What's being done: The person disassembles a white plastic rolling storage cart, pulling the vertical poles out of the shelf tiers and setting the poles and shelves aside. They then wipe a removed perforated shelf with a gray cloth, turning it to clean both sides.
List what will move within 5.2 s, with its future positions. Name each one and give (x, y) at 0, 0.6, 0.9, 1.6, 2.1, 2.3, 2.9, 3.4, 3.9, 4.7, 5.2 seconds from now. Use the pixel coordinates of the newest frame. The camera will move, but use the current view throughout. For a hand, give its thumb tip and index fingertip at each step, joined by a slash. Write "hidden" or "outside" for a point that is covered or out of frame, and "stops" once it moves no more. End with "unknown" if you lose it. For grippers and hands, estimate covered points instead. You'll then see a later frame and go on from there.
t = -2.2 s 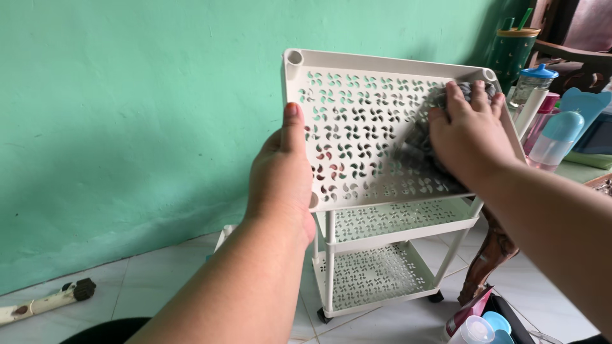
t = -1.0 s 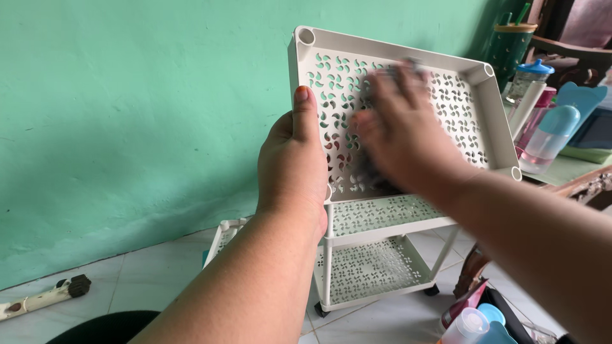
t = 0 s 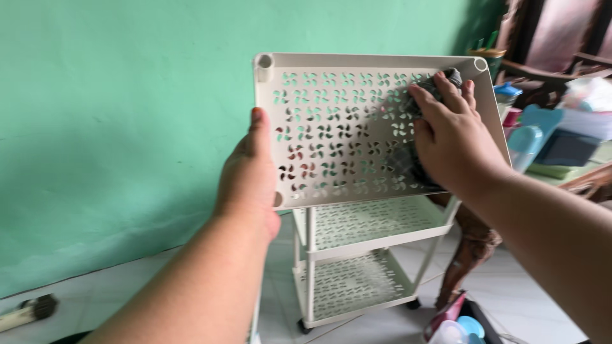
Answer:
white perforated plastic shelf: (378, 130) (438, 124) (439, 120) (433, 143) (416, 144) (413, 140) (421, 122) (425, 121) (435, 130) (380, 110) (382, 138)
gray checked cloth: (428, 129) (375, 119) (478, 130) (394, 147) (394, 153) (397, 137) (454, 127) (500, 138) (387, 122) (401, 120) (403, 154)
left hand: (254, 104)/(278, 122) (288, 95)/(298, 112) (295, 103)/(314, 123) (299, 117)/(325, 136) (297, 111)/(325, 136) (288, 106)/(318, 137) (308, 89)/(335, 122) (305, 64)/(328, 105) (311, 76)/(331, 120) (291, 76)/(312, 115) (306, 98)/(325, 131)
right hand: (416, 122)/(410, 86) (372, 146)/(363, 100) (434, 110)/(462, 57) (357, 158)/(379, 98) (365, 152)/(369, 109) (389, 152)/(381, 107) (432, 124)/(425, 82) (499, 98)/(508, 65) (393, 156)/(374, 106) (377, 118)/(392, 77) (383, 137)/(398, 110)

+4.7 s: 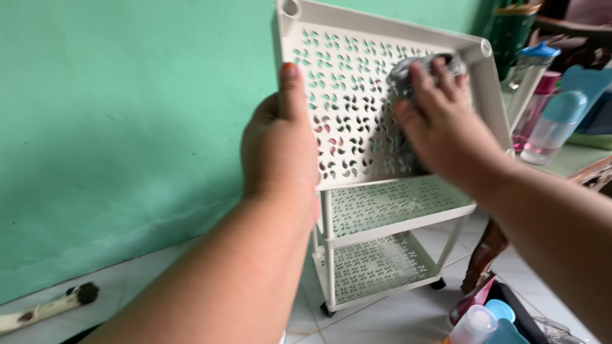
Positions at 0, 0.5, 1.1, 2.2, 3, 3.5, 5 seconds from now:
white perforated plastic shelf: (394, 99) (397, 132) (421, 135) (421, 142) (425, 129) (420, 124) (454, 208)
gray checked cloth: (421, 107) (425, 144) (405, 139) (356, 120) (448, 142) (458, 142) (463, 156)
left hand: (289, 71)/(318, 110) (307, 93)/(333, 128) (338, 84)/(353, 135) (325, 77)/(345, 124) (317, 76)/(343, 118) (314, 69)/(341, 113) (392, 106)/(375, 140)
right hand: (393, 107)/(409, 59) (402, 127)/(418, 95) (386, 142)/(386, 101) (371, 166)/(368, 115) (418, 133)/(437, 93) (425, 131)/(452, 97) (459, 112)/(474, 96)

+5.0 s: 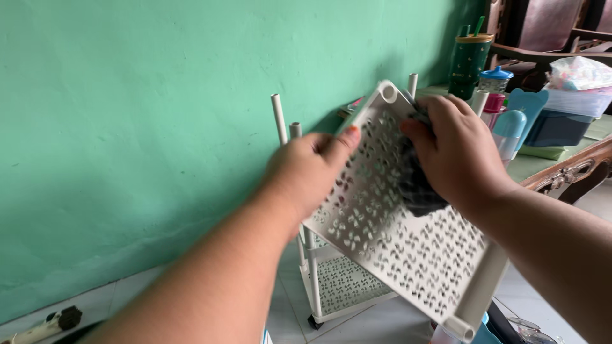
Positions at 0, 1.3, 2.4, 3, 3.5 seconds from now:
white perforated plastic shelf: (413, 210) (439, 180) (417, 211) (427, 236) (417, 200)
gray checked cloth: (421, 167) (437, 189) (437, 233) (461, 148) (378, 167)
left hand: (353, 129)/(345, 156) (329, 136)/(360, 167) (367, 152)/(369, 165) (363, 169)/(366, 183) (353, 154)/(359, 168)
right hand: (414, 131)/(425, 118) (427, 174)/(431, 143) (416, 175)/(406, 142) (498, 100)/(483, 105) (386, 189)/(373, 161)

